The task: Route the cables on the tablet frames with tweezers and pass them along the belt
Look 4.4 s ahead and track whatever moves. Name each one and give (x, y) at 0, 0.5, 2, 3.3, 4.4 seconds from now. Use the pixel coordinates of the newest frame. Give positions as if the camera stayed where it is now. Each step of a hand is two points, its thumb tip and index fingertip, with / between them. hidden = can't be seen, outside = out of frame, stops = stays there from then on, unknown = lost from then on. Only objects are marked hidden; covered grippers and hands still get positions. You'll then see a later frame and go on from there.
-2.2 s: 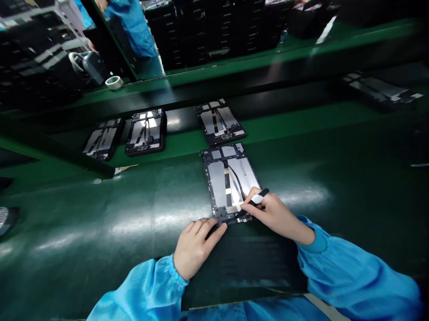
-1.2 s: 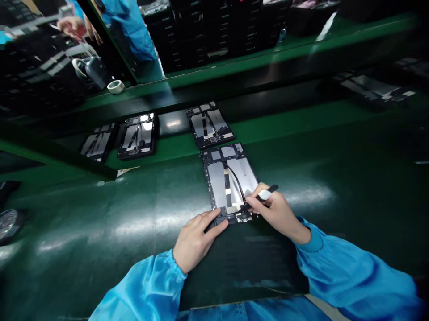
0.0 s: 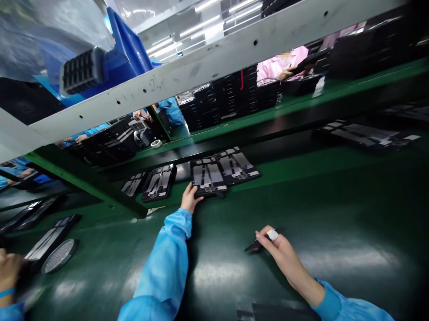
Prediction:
open tablet frame with cables: (208, 176) (167, 191) stops
open tablet frame with cables: (160, 182) (157, 182) (250, 234) (249, 229) (246, 229)
black tweezers: (262, 242) (267, 239) (307, 265) (266, 292) (291, 294)
left hand: (196, 183)/(196, 181) (157, 186)/(155, 188) (236, 284)/(229, 246) (239, 292)/(246, 283) (238, 294)/(248, 282)
right hand: (256, 233)/(260, 241) (258, 233)/(260, 243) (296, 288)/(288, 250) (257, 279)/(243, 277) (271, 287)/(259, 276)

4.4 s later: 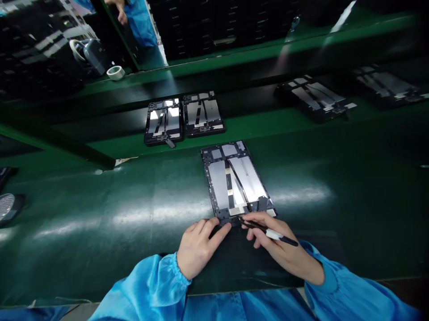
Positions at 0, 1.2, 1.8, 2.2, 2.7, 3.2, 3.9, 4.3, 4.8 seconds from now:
black tweezers: (271, 233) (267, 233) (250, 234) (246, 235) (240, 198) (241, 199) (243, 198) (243, 198) (263, 202)
left hand: (219, 233)/(229, 224) (214, 247)/(220, 239) (223, 271)/(231, 261) (224, 269)/(232, 260) (215, 237)/(222, 230) (216, 238)/(223, 230) (218, 236)/(225, 229) (218, 238)/(230, 229) (219, 235)/(231, 226)
right hand: (253, 228)/(243, 221) (248, 232)/(245, 232) (235, 241)/(239, 243) (231, 240)/(237, 247) (226, 207)/(233, 208) (227, 209)/(233, 210) (230, 207)/(235, 208) (230, 207)/(236, 210) (248, 206)/(252, 212)

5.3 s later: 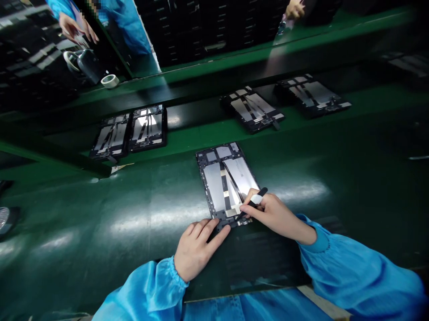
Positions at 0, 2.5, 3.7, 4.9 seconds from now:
open tablet frame with cables: (227, 182) (106, 137) stops
open tablet frame with cables: (148, 128) (219, 189) (223, 181) (216, 183)
black tweezers: (254, 201) (265, 190) (231, 224) (252, 225)
left hand: (215, 236)/(228, 227) (217, 229)/(226, 231) (216, 226)/(217, 227) (203, 232)/(212, 223)
right hand: (239, 206)/(244, 212) (258, 186)/(249, 177) (225, 221)/(214, 219) (231, 221)/(219, 211)

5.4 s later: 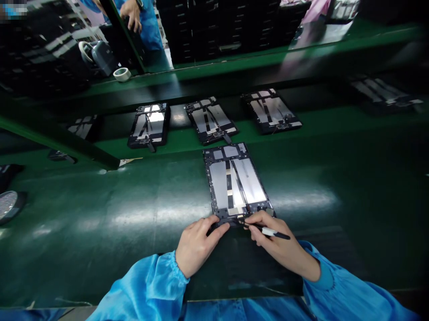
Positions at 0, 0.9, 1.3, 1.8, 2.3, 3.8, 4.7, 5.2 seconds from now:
black tweezers: (266, 231) (269, 230) (252, 243) (247, 194) (245, 196) (266, 199) (276, 197) (281, 192)
left hand: (217, 232)/(227, 224) (221, 253)/(231, 246) (228, 272)/(242, 268) (223, 234)/(229, 227) (225, 232)/(230, 226) (224, 233)/(236, 225) (227, 233)/(236, 225) (211, 209)/(196, 188)
right hand: (250, 225)/(246, 227) (246, 233)/(244, 234) (238, 248)/(243, 251) (233, 204)/(241, 203) (231, 206)/(238, 205) (250, 203)/(256, 209) (261, 196)/(265, 201) (281, 185)/(276, 193)

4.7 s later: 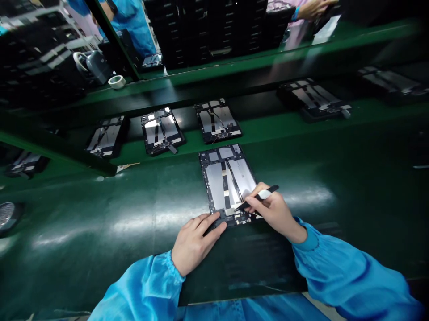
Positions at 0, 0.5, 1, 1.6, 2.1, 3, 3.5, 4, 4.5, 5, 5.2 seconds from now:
open tablet frame with cables: (229, 184) (222, 189) (173, 126) (195, 121) stops
open tablet frame with cables: (162, 131) (162, 131) (162, 131) (151, 115) (151, 129) (233, 189) (235, 185) (233, 184) stops
black tweezers: (260, 197) (264, 192) (250, 191) (250, 188) (254, 182) (286, 208) (240, 225) (240, 225) (237, 227) (271, 238) (263, 233)
left hand: (216, 233)/(225, 226) (199, 211)/(187, 191) (158, 140)/(151, 131) (143, 132)/(136, 131) (124, 143)/(126, 147) (216, 232)/(213, 208) (224, 229)/(225, 226) (223, 229)/(223, 229) (212, 237)/(222, 227) stops
right hand: (246, 197)/(251, 201) (263, 185)/(260, 193) (245, 184)/(244, 192) (244, 183)/(243, 191) (250, 176)/(237, 178) (271, 209)/(266, 197) (232, 221)/(222, 223) (234, 223)/(221, 220) (237, 224)/(219, 218) (250, 230)/(235, 217) (244, 228)/(238, 224)

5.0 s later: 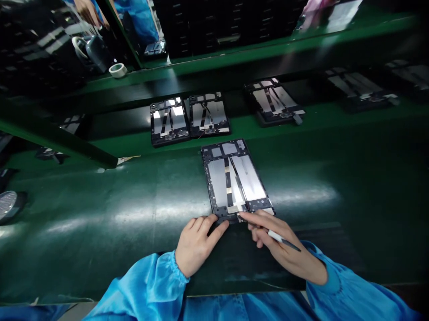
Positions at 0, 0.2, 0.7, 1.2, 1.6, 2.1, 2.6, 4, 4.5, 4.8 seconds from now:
open tablet frame with cables: (235, 179) (235, 180) (236, 181) (236, 181) (235, 181) (220, 182) (222, 181) (229, 180) (232, 180) (233, 180)
black tweezers: (277, 237) (268, 232) (263, 232) (273, 226) (261, 231) (255, 226) (243, 233) (238, 193) (241, 195) (241, 195)
left hand: (216, 231)/(227, 221) (215, 231)/(227, 221) (215, 232)/(226, 222) (213, 232)/(226, 222) (213, 231)/(226, 222) (199, 231)/(211, 224) (202, 229)/(212, 222) (214, 231)/(220, 225) (217, 232)/(223, 226) (215, 234)/(227, 226)
right hand: (254, 228)/(239, 215) (248, 226)/(242, 222) (244, 226)/(240, 226) (253, 221)/(248, 221) (244, 228)/(237, 225) (236, 221)/(232, 221) (228, 229)/(223, 227) (223, 203)/(231, 201) (227, 205)/(233, 204) (226, 205)/(234, 204)

